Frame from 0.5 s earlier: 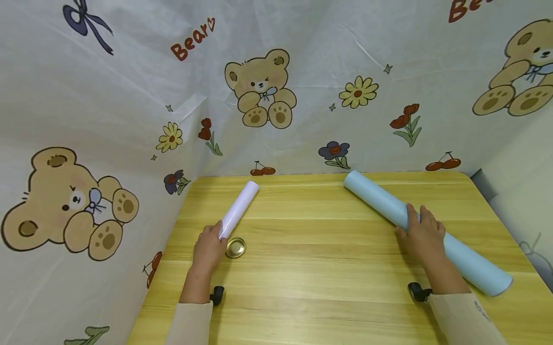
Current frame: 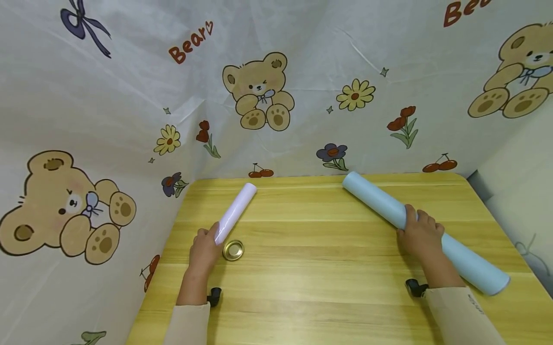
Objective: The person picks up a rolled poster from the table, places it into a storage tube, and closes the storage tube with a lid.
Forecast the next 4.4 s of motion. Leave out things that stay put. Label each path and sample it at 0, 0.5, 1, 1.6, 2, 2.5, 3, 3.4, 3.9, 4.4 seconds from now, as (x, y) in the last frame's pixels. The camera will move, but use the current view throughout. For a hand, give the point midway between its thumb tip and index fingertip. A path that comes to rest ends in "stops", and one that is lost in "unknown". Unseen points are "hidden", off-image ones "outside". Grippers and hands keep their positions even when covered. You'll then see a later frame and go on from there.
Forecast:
rolled pale purple poster: (232, 217) (233, 214) (235, 211) (236, 212) (236, 212) (232, 211) (238, 218) (240, 217) (243, 219) (247, 220)
light blue storage tube: (422, 231) (422, 231) (423, 231) (422, 229) (422, 227) (421, 223) (418, 219) (416, 218) (410, 218) (403, 222)
left hand: (221, 234) (222, 232) (225, 230) (223, 233) (223, 230) (210, 224) (200, 221) stops
right hand: (409, 219) (408, 217) (408, 217) (406, 217) (408, 217) (410, 218) (411, 217) (409, 217) (404, 218) (398, 222)

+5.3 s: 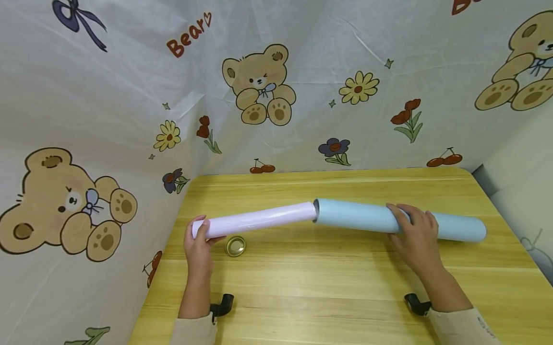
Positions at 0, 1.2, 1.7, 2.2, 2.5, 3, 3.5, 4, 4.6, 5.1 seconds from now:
light blue storage tube: (401, 220) (398, 224) (397, 227) (394, 229) (393, 229) (391, 229) (390, 229) (387, 230) (383, 231) (381, 231)
left hand: (209, 218) (212, 218) (212, 217) (211, 216) (212, 216) (217, 216) (221, 216) (223, 217) (226, 217) (231, 218)
right hand: (394, 222) (389, 226) (387, 229) (385, 230) (384, 230) (383, 230) (380, 231) (378, 231) (374, 231) (371, 232)

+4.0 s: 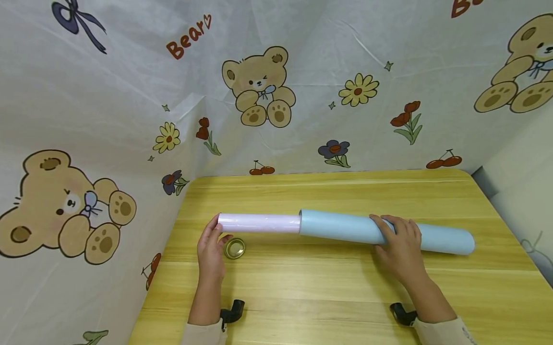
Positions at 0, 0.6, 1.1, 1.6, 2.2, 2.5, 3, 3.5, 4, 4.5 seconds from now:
light blue storage tube: (387, 232) (383, 233) (381, 233) (378, 233) (376, 234) (375, 234) (373, 234) (371, 234) stops
left hand: (222, 219) (226, 219) (230, 220) (233, 221) (237, 222) (237, 222) (240, 222) (241, 222) (244, 222) (248, 223)
right hand: (378, 233) (374, 233) (371, 234) (369, 234) stops

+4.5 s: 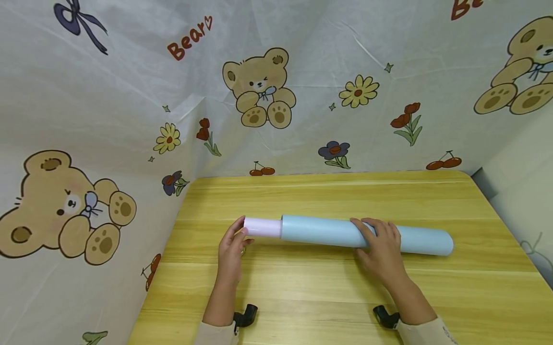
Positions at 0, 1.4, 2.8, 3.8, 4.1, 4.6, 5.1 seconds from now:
light blue storage tube: (367, 235) (364, 237) (359, 238) (357, 240) (359, 238) (363, 236) (368, 236)
left hand: (248, 223) (261, 229) (276, 234) (275, 233) (268, 233) (252, 232) (245, 236)

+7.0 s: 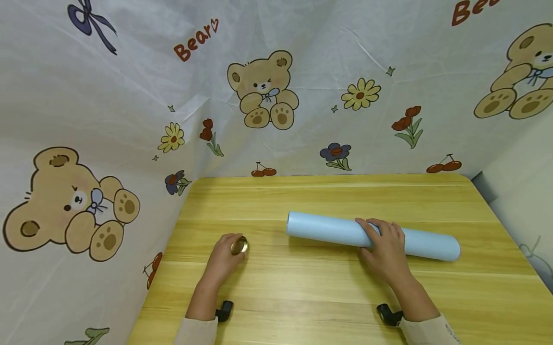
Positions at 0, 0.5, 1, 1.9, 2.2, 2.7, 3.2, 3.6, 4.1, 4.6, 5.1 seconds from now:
light blue storage tube: hidden (371, 236) (368, 236) (362, 237) (360, 237) (357, 238) (355, 239) (354, 239) (353, 240) (352, 241) (349, 244)
round gold metal lid: (239, 246) (240, 235) (245, 229) (259, 229) (263, 230) (269, 231) (269, 232) (269, 231) (268, 229) hidden hidden
left hand: (247, 245) (247, 233) (250, 227) (263, 229) (266, 230) (270, 230) stops

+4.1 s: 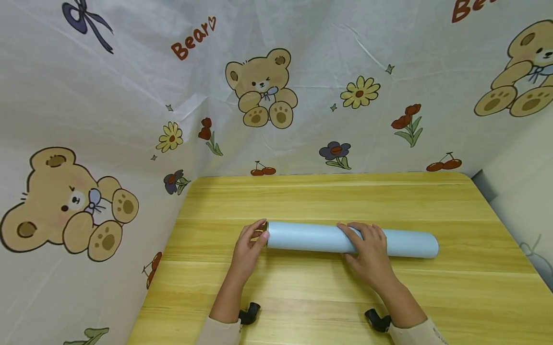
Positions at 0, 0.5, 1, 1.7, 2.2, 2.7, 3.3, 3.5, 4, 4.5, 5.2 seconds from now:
light blue storage tube: (353, 240) (351, 240) (348, 244) (345, 245) (345, 248) (343, 248) (331, 240) (327, 237) (317, 236) stops
left hand: (271, 227) (271, 226) (272, 228) (276, 231) (274, 233) (271, 233) (260, 228) (256, 225) (248, 224) (246, 226) (248, 231)
right hand: (345, 241) (344, 242) (340, 246) (338, 247) (337, 248) (334, 249) (343, 242) (355, 236) (379, 228) (389, 229) (386, 228)

